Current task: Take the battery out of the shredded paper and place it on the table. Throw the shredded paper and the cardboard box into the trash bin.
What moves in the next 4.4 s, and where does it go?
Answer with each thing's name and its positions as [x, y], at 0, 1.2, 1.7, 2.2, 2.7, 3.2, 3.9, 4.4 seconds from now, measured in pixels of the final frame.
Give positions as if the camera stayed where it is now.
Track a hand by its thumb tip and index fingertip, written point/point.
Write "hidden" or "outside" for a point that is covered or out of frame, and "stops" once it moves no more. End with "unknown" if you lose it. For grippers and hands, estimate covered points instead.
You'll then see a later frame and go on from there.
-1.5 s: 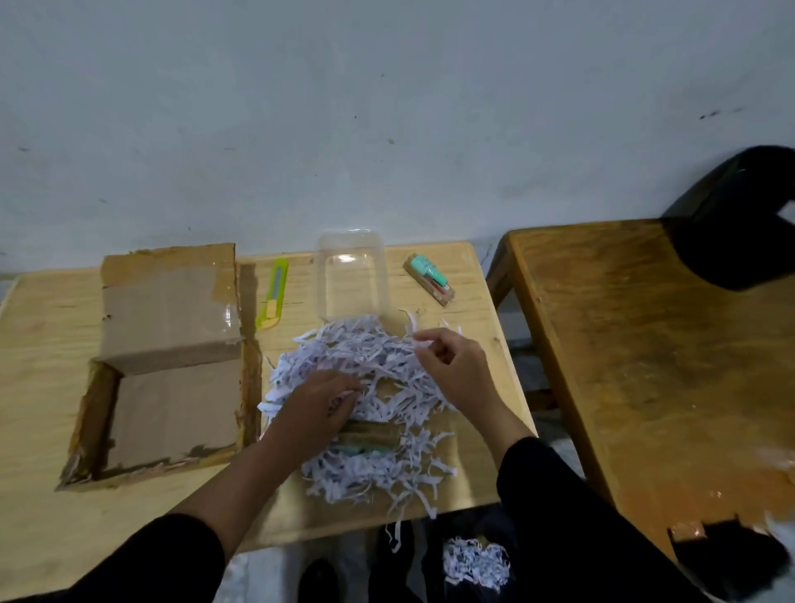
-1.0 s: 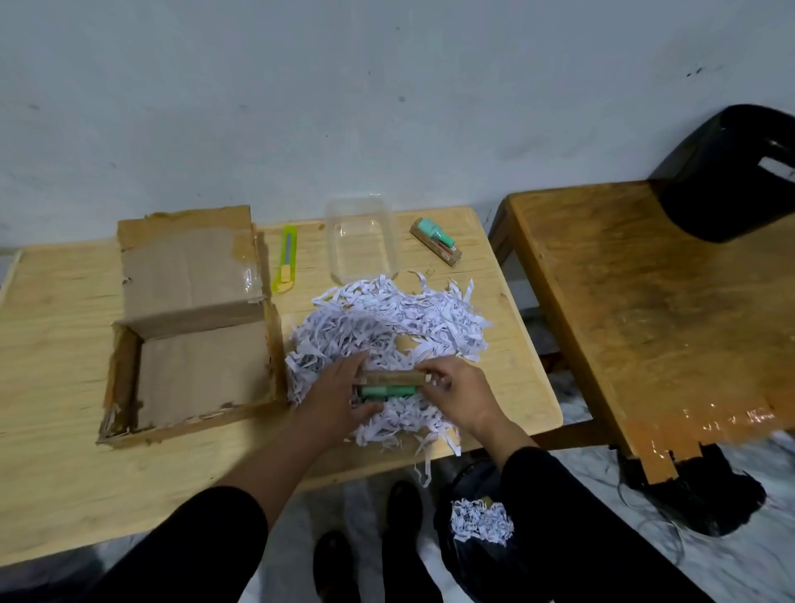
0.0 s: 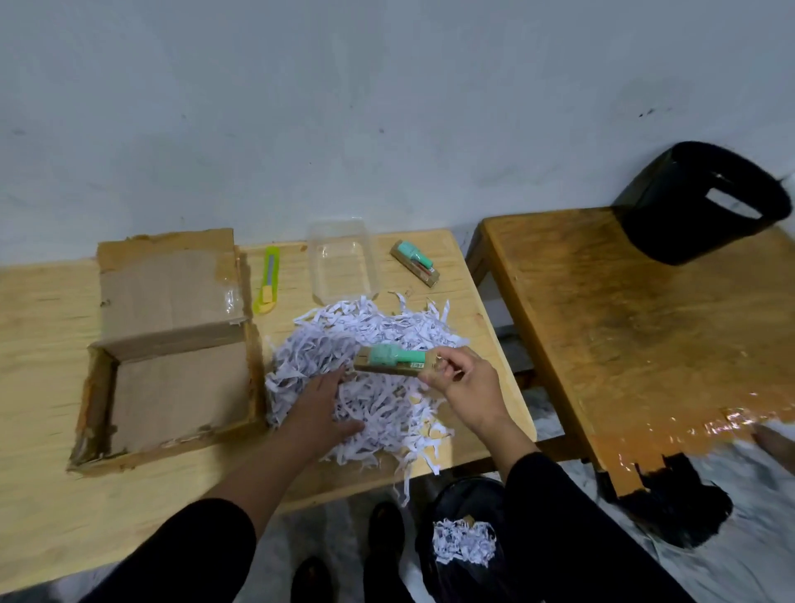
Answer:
green battery on cardboard backing: [395, 361] [428, 277] stops
pile of white shredded paper: [366, 379] [366, 379] [368, 383] [365, 397] [390, 367] [530, 434] [502, 556] [473, 549]
left hand: [367, 420]/[344, 362] [367, 417]/[344, 361] [378, 418]/[333, 341] [375, 419]/[347, 347] [377, 392]/[379, 350] [528, 484]/[551, 422] [557, 576]/[557, 527] [559, 553]/[555, 521]
right hand: [420, 375]/[428, 351] [443, 289]/[456, 281] [430, 353]/[442, 303] [388, 402]/[371, 344] [412, 395]/[416, 349] [587, 530]/[590, 462] [571, 601]/[593, 554] [614, 570]/[625, 545]

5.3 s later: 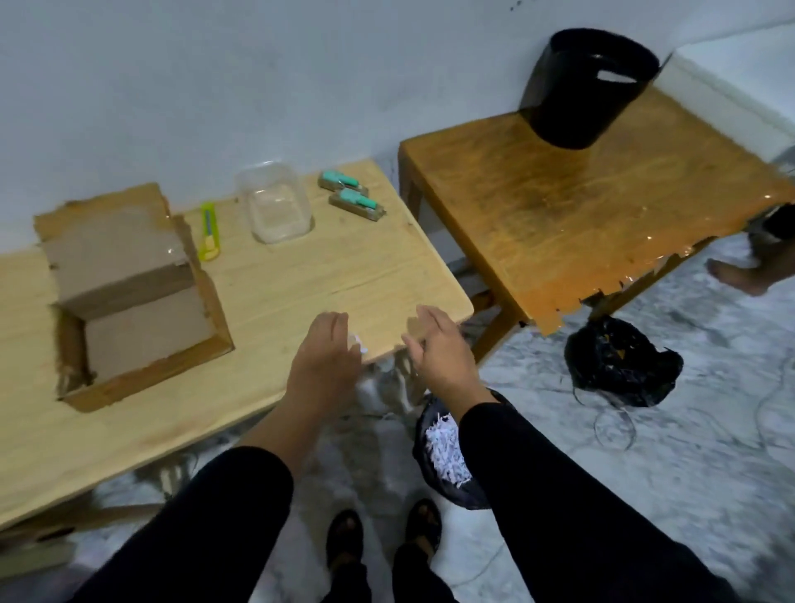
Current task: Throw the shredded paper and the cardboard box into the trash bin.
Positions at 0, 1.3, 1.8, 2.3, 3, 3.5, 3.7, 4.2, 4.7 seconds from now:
open cardboard box: [130, 302] [130, 302] [130, 302] [130, 302] [130, 302] [138, 293] [145, 295] [154, 274] [326, 184]
small white paper scrap: [358, 346] [394, 347] [499, 396] hidden hidden hidden hidden hidden hidden
left hand: [347, 340]/[337, 340] [350, 370]/[343, 339] [403, 365]/[396, 332] [398, 360]/[393, 332] [221, 288]/[198, 268] [107, 339]/[44, 317] [117, 356]/[61, 331] [137, 360]/[57, 308] [287, 281]/[229, 193]
right hand: [406, 331]/[422, 301] [395, 347]/[396, 345] [506, 399]/[511, 396] [487, 368]/[504, 351] [293, 238]/[307, 201] [158, 343]/[184, 281] [154, 353]/[199, 286] [150, 353]/[200, 281] [313, 278]/[379, 212]

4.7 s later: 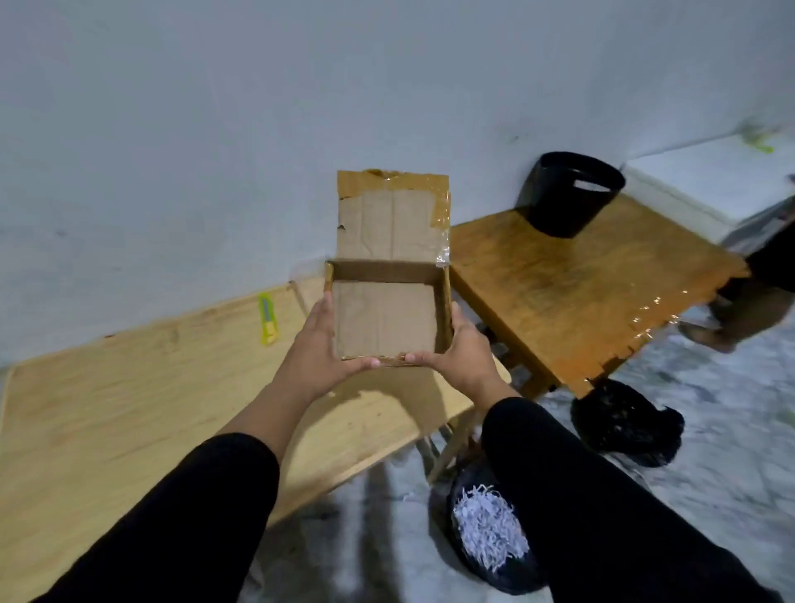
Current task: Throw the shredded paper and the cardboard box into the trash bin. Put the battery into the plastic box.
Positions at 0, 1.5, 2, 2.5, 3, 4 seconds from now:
green battery on cardboard backing: [396, 288] [396, 288] [396, 288] [396, 288] [396, 288] [372, 278]
open cardboard box: [390, 276] [527, 516] [527, 516] hidden hidden hidden
left hand: [381, 360]/[326, 289] [580, 434]/[582, 422] [643, 293]/[626, 270] [479, 194]/[460, 174] [346, 238]/[323, 227] [341, 298]/[298, 274]
right hand: [404, 356]/[449, 299] [644, 460]/[659, 459] [671, 301]/[695, 287] [520, 201]/[538, 180] [396, 240]/[408, 220] [378, 283]/[393, 260]

